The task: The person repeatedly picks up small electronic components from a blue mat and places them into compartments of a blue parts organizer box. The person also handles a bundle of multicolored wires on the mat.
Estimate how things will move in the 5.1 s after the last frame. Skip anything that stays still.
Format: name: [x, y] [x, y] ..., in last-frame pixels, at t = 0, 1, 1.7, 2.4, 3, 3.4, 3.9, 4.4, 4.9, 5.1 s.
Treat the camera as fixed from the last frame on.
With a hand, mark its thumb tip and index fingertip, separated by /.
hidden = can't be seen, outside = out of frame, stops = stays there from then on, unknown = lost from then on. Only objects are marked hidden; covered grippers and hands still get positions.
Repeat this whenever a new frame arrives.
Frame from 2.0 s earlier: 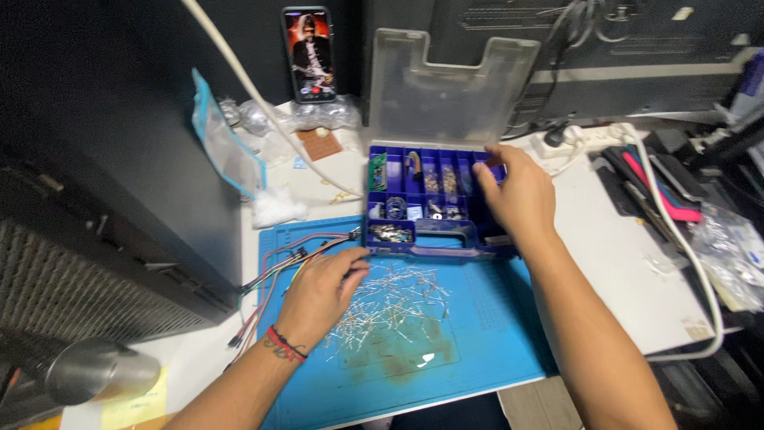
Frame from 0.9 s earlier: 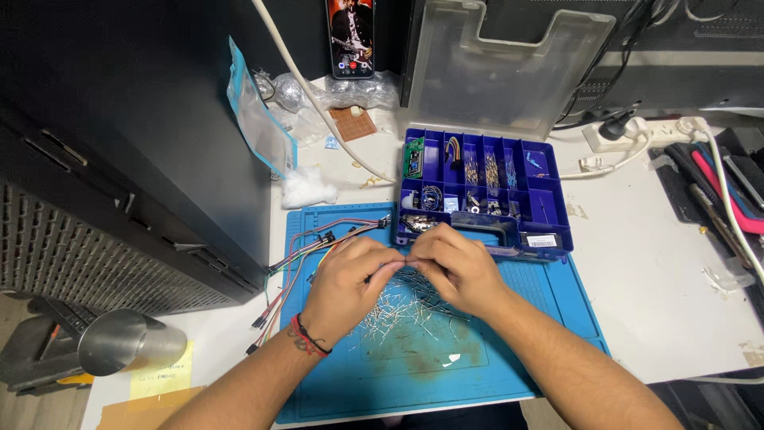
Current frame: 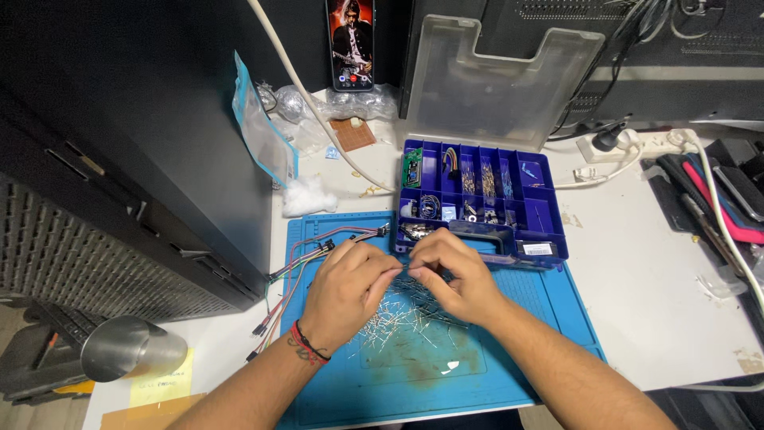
pile of loose wire-lead components: [399, 317] [399, 317] [399, 317] [399, 317] [399, 317] [399, 317] [369, 301] [395, 306] stops
left hand: [395, 268]/[399, 264] [399, 269]/[402, 262] [398, 271]/[405, 269] [392, 267]/[396, 269] [388, 262]/[389, 259] [379, 252]/[386, 259] [349, 236]/[364, 250] [369, 245]/[379, 254] [396, 267]/[401, 255] [392, 264]/[399, 258]
right hand: [410, 266]/[410, 270] [415, 265]/[414, 266] [410, 277]/[409, 271] [418, 266]/[416, 259] [492, 172]/[497, 169] [426, 247]/[419, 233] [369, 338]/[364, 302] [390, 285]/[385, 284] [405, 268]/[404, 254] [404, 267]/[405, 257]

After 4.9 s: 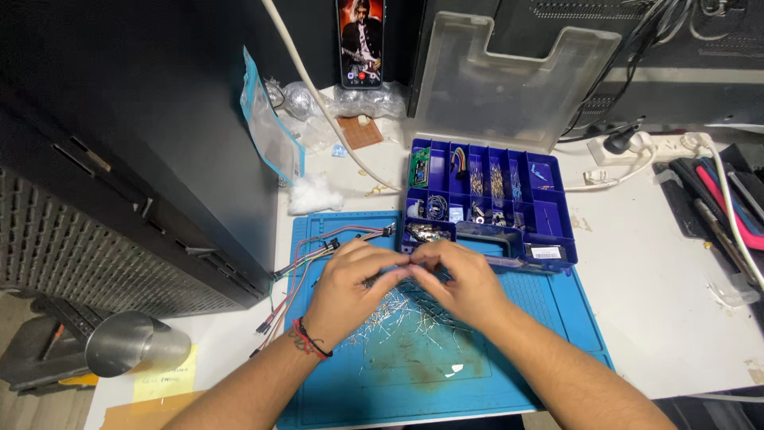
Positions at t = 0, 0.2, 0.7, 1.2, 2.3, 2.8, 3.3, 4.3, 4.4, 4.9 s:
right hand: [412, 269]/[411, 255] [411, 268]/[412, 258] [414, 263]/[414, 261] [417, 262]/[415, 262] [415, 264]/[415, 267] [414, 265]/[413, 268] [416, 264]/[412, 266] [407, 275]/[413, 274] stops

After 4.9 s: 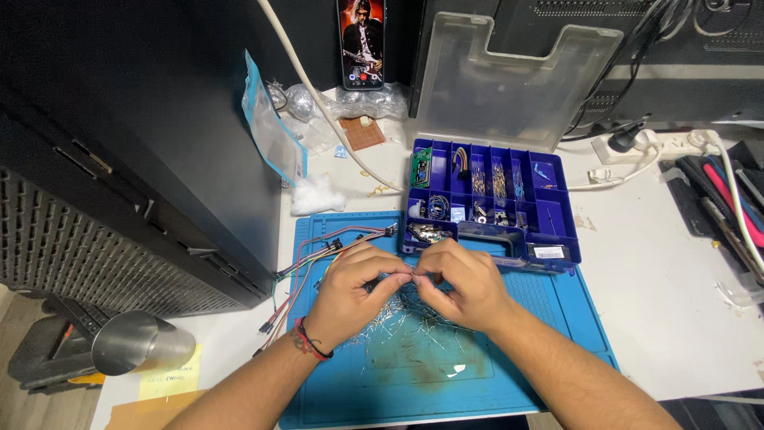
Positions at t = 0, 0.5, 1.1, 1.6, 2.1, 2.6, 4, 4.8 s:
pile of loose wire-lead components: [406, 315] [406, 315] [406, 315] [406, 315] [406, 315] [406, 315] [432, 299] [406, 305]
left hand: [406, 272]/[413, 269] [405, 272]/[409, 270] [405, 274]/[407, 274] [406, 276]/[404, 278] [405, 276]/[403, 278] [403, 270]/[409, 271] [408, 306]/[412, 285] [388, 291]/[391, 293]
right hand: [412, 273]/[416, 275] [416, 273]/[422, 273] [418, 273]/[422, 272] [416, 271]/[420, 275] [417, 273]/[422, 274] [421, 269]/[419, 272] [455, 229]/[451, 211] [424, 308]/[429, 304]

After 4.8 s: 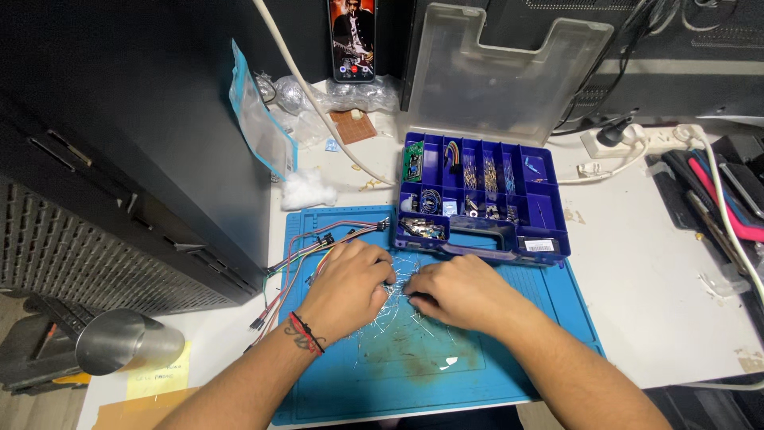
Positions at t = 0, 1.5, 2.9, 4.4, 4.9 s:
pile of loose wire-lead components: [399, 299] [424, 295] [408, 300] stops
left hand: [380, 286]/[383, 287] [403, 315]/[421, 301] [415, 322]/[412, 304] [396, 269]/[402, 253] [396, 264]/[400, 263]
right hand: [417, 301]/[422, 297] [441, 290]/[440, 280] [464, 300]/[473, 295] [409, 278]/[406, 267] [408, 270]/[410, 259]

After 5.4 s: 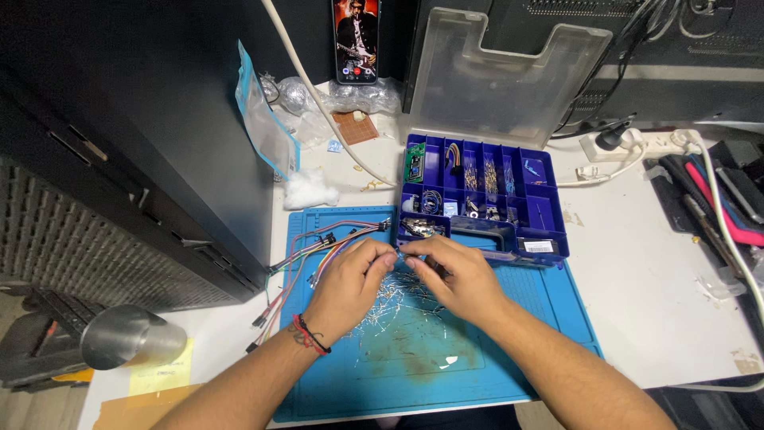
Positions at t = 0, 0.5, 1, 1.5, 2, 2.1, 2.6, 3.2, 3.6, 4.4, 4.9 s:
small blue electronic component: [399, 251] [405, 256] [529, 168] hidden hidden hidden hidden hidden hidden hidden hidden
small blue electronic component: hidden hidden hidden hidden hidden [401, 264] [411, 257] [545, 168] hidden hidden hidden
left hand: [392, 256]/[396, 261] [398, 261]/[402, 256] [398, 267]/[399, 266] [399, 267]/[406, 267] [400, 265]/[403, 265] [400, 266]/[403, 265] [400, 264]/[406, 261] [398, 263]/[402, 274] [402, 267]/[406, 274] stops
right hand: [413, 259]/[403, 250] [413, 261]/[411, 257] [532, 175]/[530, 166] [559, 164]/[561, 148] [417, 271]/[407, 253] [412, 271]/[402, 261] [425, 254]/[419, 255] [549, 173]/[551, 169] [536, 172]/[537, 167] [468, 284]/[477, 286] [470, 299]/[476, 296]

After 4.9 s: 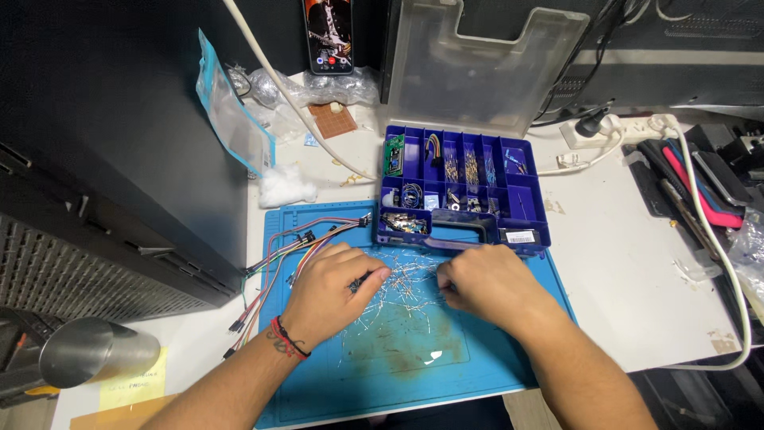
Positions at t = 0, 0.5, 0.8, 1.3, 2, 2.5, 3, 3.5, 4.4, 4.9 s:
small blue electronic component: hidden hidden [474, 213] [513, 158] hidden hidden hidden hidden hidden hidden
small resistor with wire leads: hidden hidden hidden hidden hidden hidden [364, 264] [378, 259] stops
pile of loose wire-lead components: [401, 288] [401, 288] [401, 288] [401, 288] [341, 297] [341, 299] [361, 304] stops
left hand: [386, 268]/[385, 274] [387, 269]/[385, 275] [387, 270]/[385, 276] [384, 269]/[383, 274] [313, 223]/[315, 213] [307, 217]/[310, 210] [345, 238]/[345, 228] [373, 258]/[379, 251] [371, 258]/[382, 258] [372, 260]/[380, 259]
right hand: [453, 293]/[459, 289] [441, 300]/[455, 292] [475, 226]/[481, 222] [527, 162]/[526, 161] [361, 319]/[349, 278] [351, 321]/[351, 296] [371, 274]/[363, 263] [383, 263]/[381, 257] [384, 260]/[383, 258] [389, 263]/[390, 260]

